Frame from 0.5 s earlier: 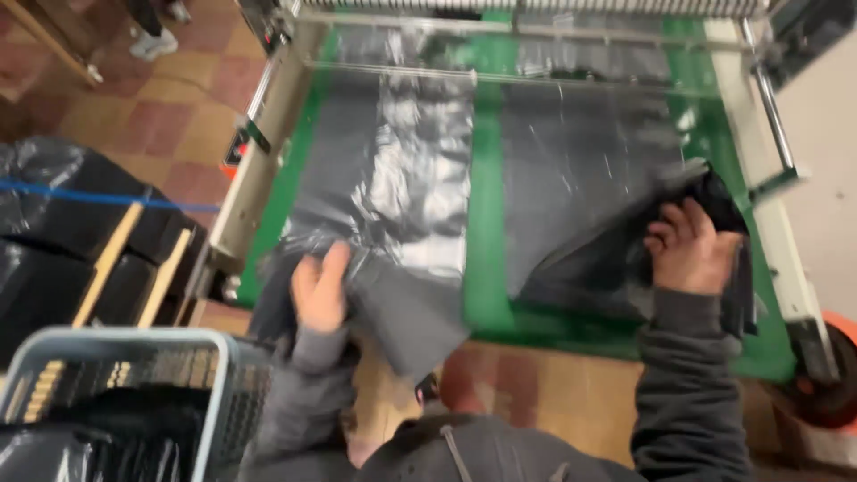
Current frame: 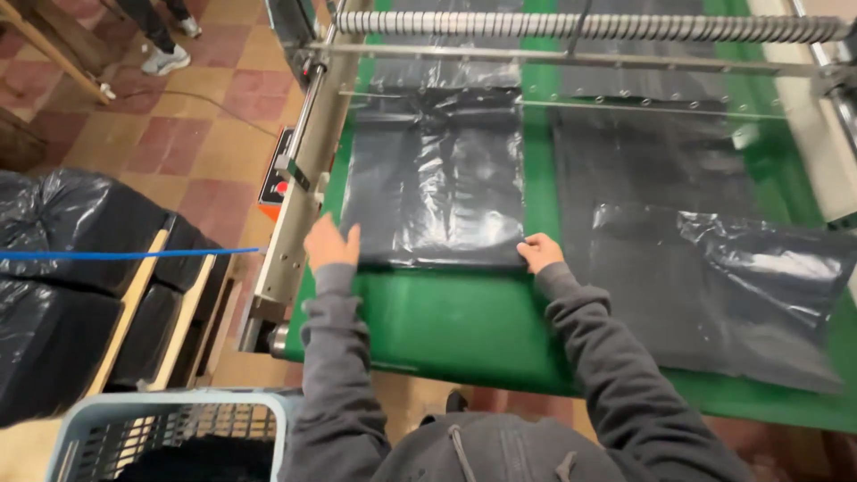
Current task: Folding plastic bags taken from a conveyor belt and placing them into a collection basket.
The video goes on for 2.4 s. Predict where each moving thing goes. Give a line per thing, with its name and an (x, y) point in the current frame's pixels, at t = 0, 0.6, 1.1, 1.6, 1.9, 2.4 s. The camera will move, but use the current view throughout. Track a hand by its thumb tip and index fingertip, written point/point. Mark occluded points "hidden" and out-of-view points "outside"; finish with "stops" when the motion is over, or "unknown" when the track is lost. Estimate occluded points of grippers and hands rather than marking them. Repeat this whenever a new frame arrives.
stack of glossy black plastic bags: (435, 181) (462, 235) (463, 237) (463, 238) (474, 279) (490, 289)
left hand: (362, 227)/(338, 214) (360, 297)/(353, 301) (356, 308)/(346, 312) (433, 232)/(449, 229) (323, 229)/(361, 230) (429, 361)/(417, 359)
right hand: (517, 248)/(524, 242) (546, 246)/(556, 245) (533, 179)/(549, 146) (515, 163)/(509, 148) (552, 306)/(537, 296) (461, 370)/(453, 320)

